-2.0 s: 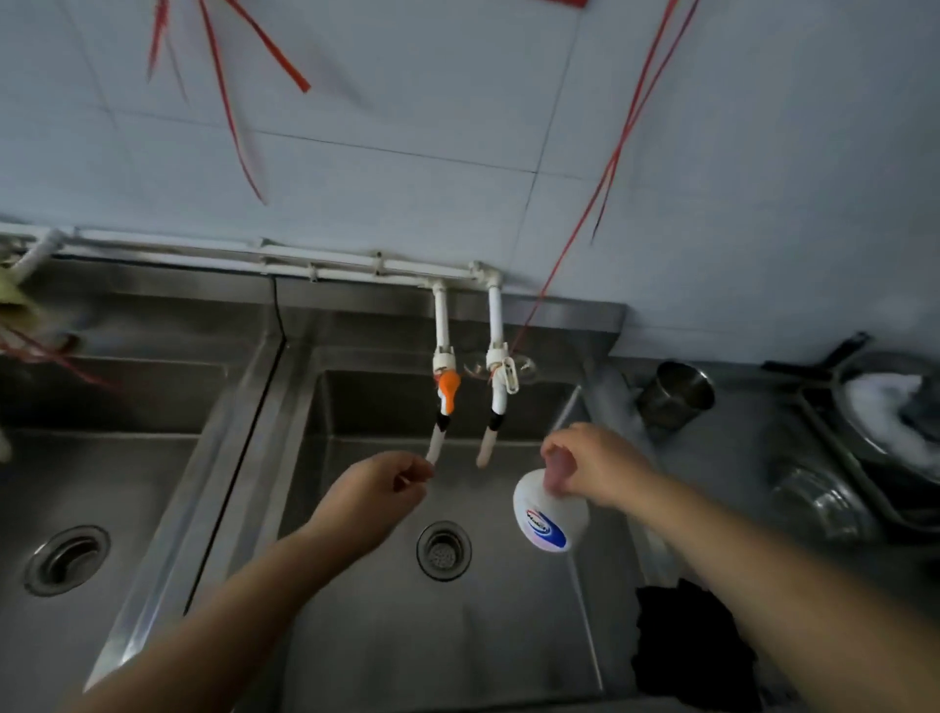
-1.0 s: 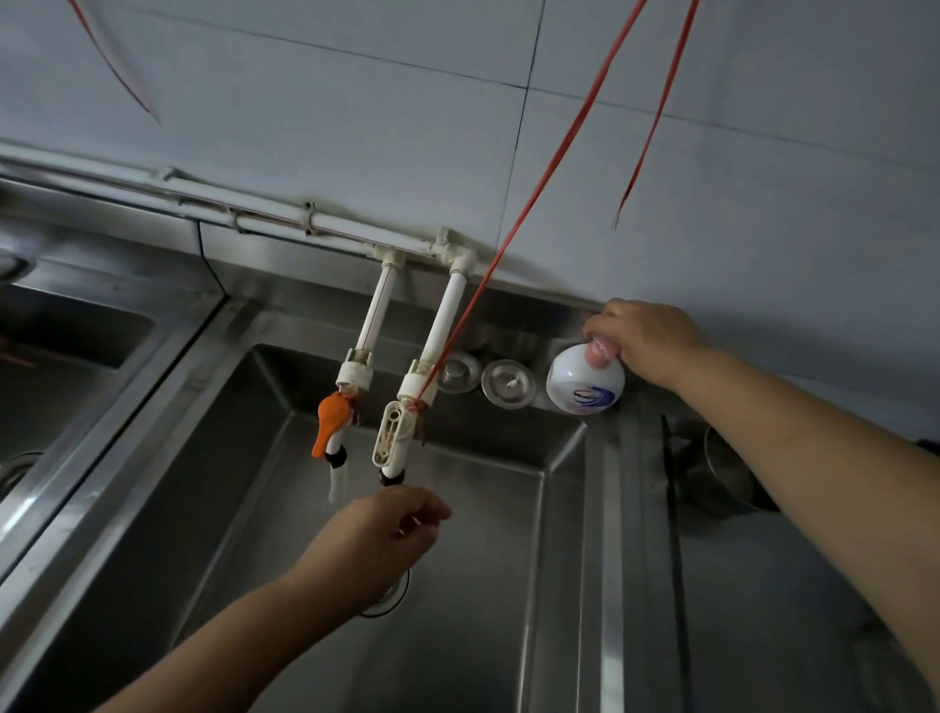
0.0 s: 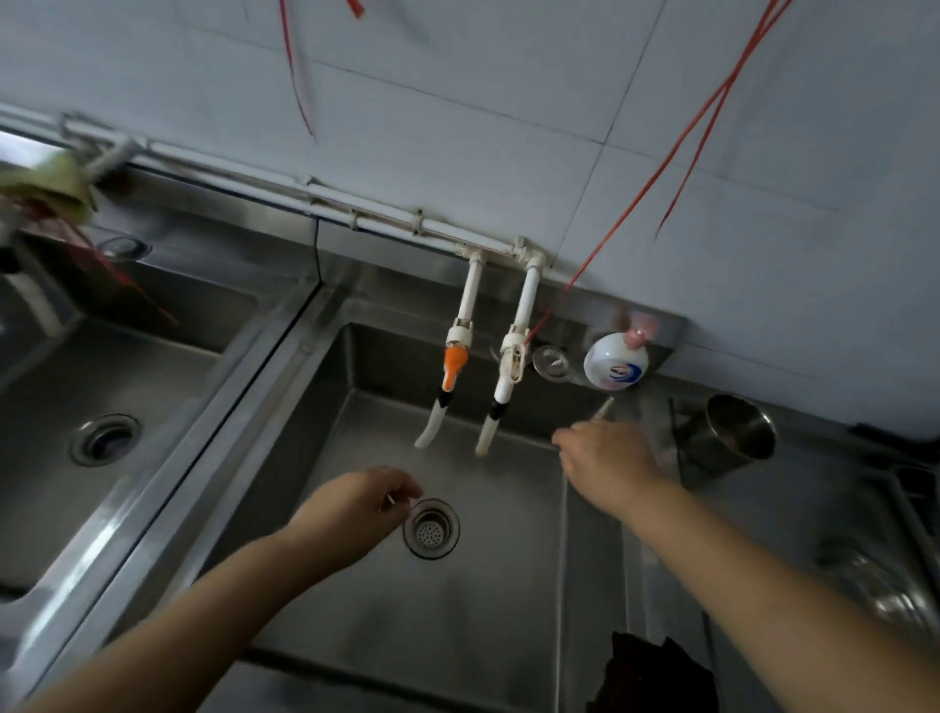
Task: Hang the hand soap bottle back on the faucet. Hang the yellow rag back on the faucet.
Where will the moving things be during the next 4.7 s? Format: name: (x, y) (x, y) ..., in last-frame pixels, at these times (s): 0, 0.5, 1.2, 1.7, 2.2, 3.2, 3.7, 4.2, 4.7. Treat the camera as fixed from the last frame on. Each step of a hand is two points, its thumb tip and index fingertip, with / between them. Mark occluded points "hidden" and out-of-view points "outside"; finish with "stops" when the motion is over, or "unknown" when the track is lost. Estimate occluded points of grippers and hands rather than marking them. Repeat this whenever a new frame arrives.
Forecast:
yellow rag: (51, 187) (51, 187) (51, 187) (27, 173) outside outside outside outside outside
left hand: (411, 501)/(423, 488) outside outside outside outside outside outside outside outside
right hand: (561, 444)/(557, 444) (154, 559)/(178, 555) outside outside outside outside outside outside outside

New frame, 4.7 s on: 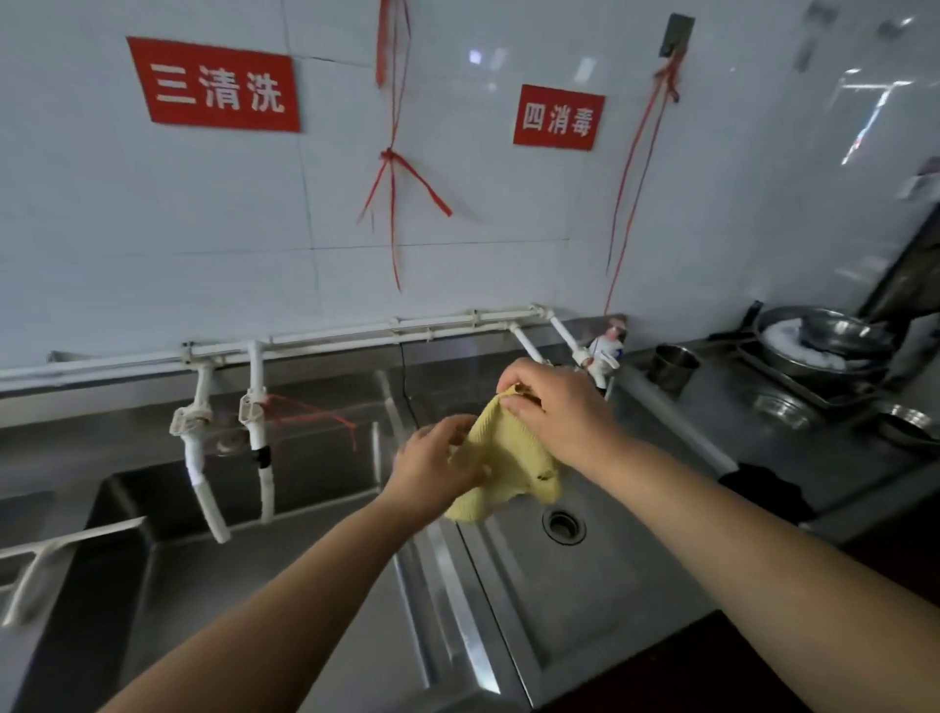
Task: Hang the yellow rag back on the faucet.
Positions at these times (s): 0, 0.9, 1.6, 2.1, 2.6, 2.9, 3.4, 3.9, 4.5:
yellow rag: (502, 463) (730, 494) (745, 436) (717, 399) (654, 384) stops
left hand: (487, 468)/(479, 425) (742, 452)/(739, 444) (728, 418)/(712, 395) (698, 370)/(703, 370) (652, 377)/(628, 370) (650, 395)/(627, 384) (648, 393)/(626, 380) (652, 430)/(639, 427) (523, 695)/(499, 684)
right hand: (501, 398)/(499, 393) (784, 470)/(768, 470) (773, 425)/(763, 404) (726, 374)/(727, 373) (671, 367)/(665, 353) (671, 381)/(659, 368) (679, 383)/(669, 379) (673, 405)/(663, 409) (564, 555)/(566, 559)

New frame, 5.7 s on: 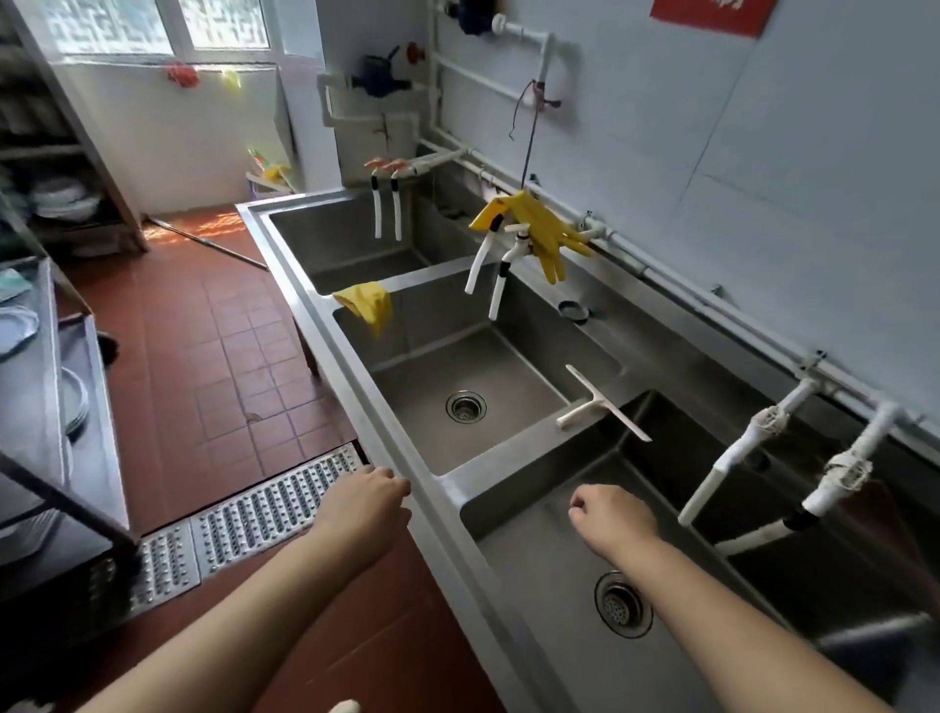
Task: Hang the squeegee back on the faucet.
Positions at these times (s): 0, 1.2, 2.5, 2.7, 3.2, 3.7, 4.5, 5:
white squeegee: (599, 403) (597, 405) outside outside outside outside outside outside
left hand: (408, 498)/(411, 481) (435, 374)/(440, 370) (734, 678)/(742, 679) outside outside outside outside outside
right hand: (576, 500)/(571, 506) (560, 399)/(571, 413) outside outside outside outside outside outside

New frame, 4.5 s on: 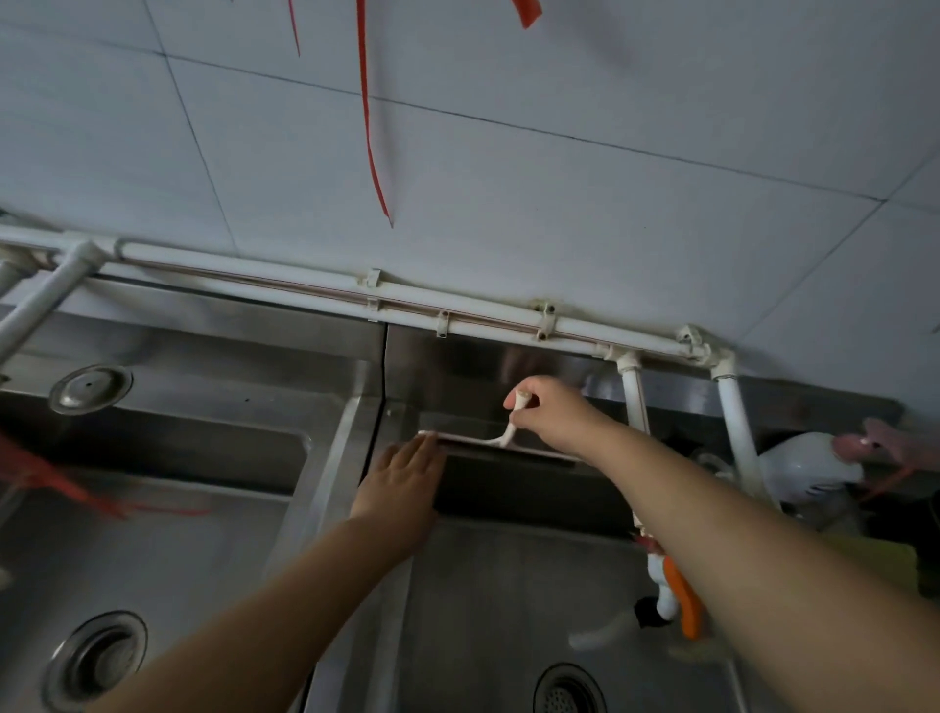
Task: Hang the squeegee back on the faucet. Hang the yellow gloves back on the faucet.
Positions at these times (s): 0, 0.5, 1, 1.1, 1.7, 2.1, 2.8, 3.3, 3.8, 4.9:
left hand: (437, 501)/(445, 432) (450, 479)/(450, 412) (431, 506)/(430, 460) (404, 522)/(405, 480) outside unknown
right hand: (509, 413)/(501, 405) (527, 412)/(535, 399) (511, 462)/(508, 460) (495, 482)/(493, 483) outside unknown

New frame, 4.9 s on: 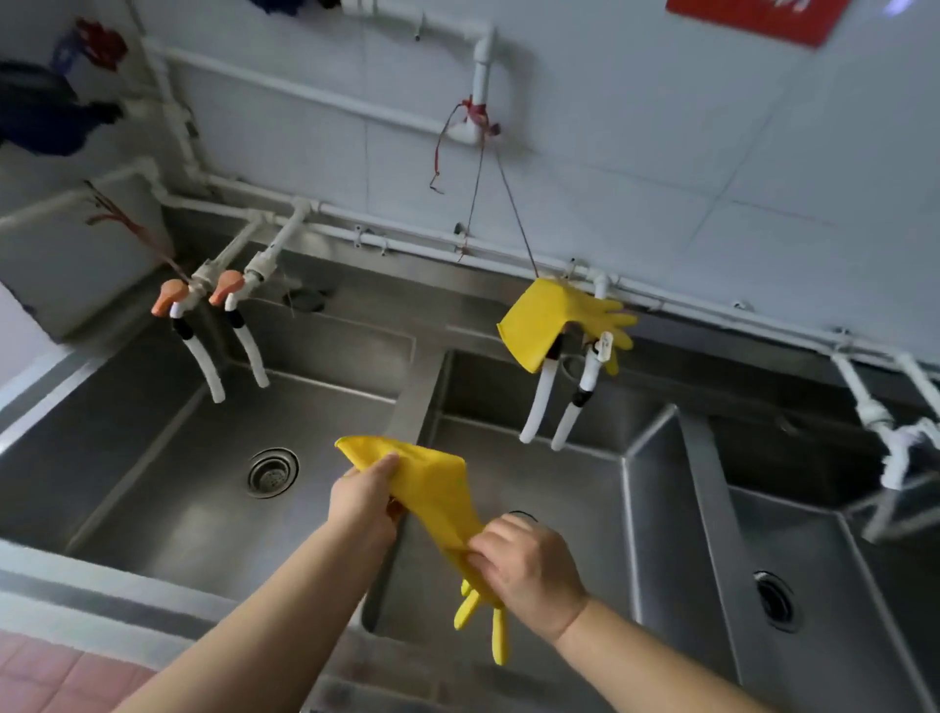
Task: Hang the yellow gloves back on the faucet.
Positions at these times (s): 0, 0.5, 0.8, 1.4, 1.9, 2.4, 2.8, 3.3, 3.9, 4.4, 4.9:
yellow rubber glove: (438, 503) (425, 338) (420, 399) (474, 335) (584, 432) (835, 573) outside outside outside outside outside
yellow rubber glove: (561, 316) (559, 316) (547, 318) (641, 302) (665, 446) (856, 611) outside outside outside outside outside
left hand: (398, 452)/(390, 458) (451, 331)/(452, 325) (436, 317)/(430, 316) (510, 271)/(493, 266) (662, 361)/(678, 400) outside outside outside outside outside outside
right hand: (465, 557)/(479, 563) (589, 342)/(578, 327) (564, 329)/(563, 327) (777, 213)/(774, 227) (872, 421)/(869, 427) outside outside outside outside outside outside

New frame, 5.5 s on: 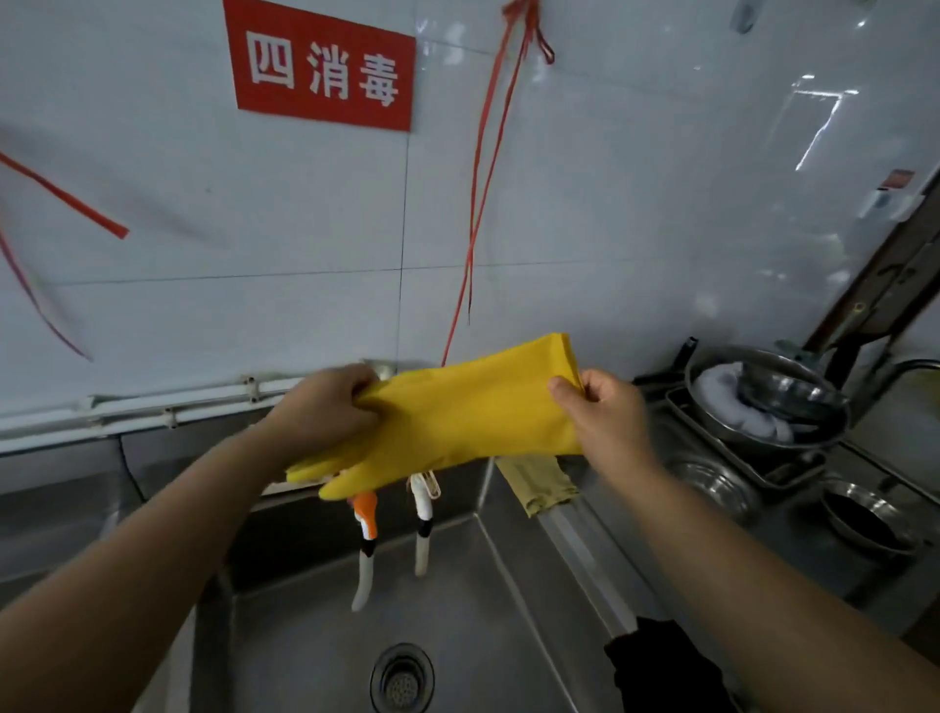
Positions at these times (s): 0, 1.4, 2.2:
left hand: (371, 414)/(380, 395) (439, 352)/(412, 332) (436, 367)/(419, 361)
right hand: (553, 380)/(578, 412) (481, 451)/(478, 450) (475, 456)/(476, 446)

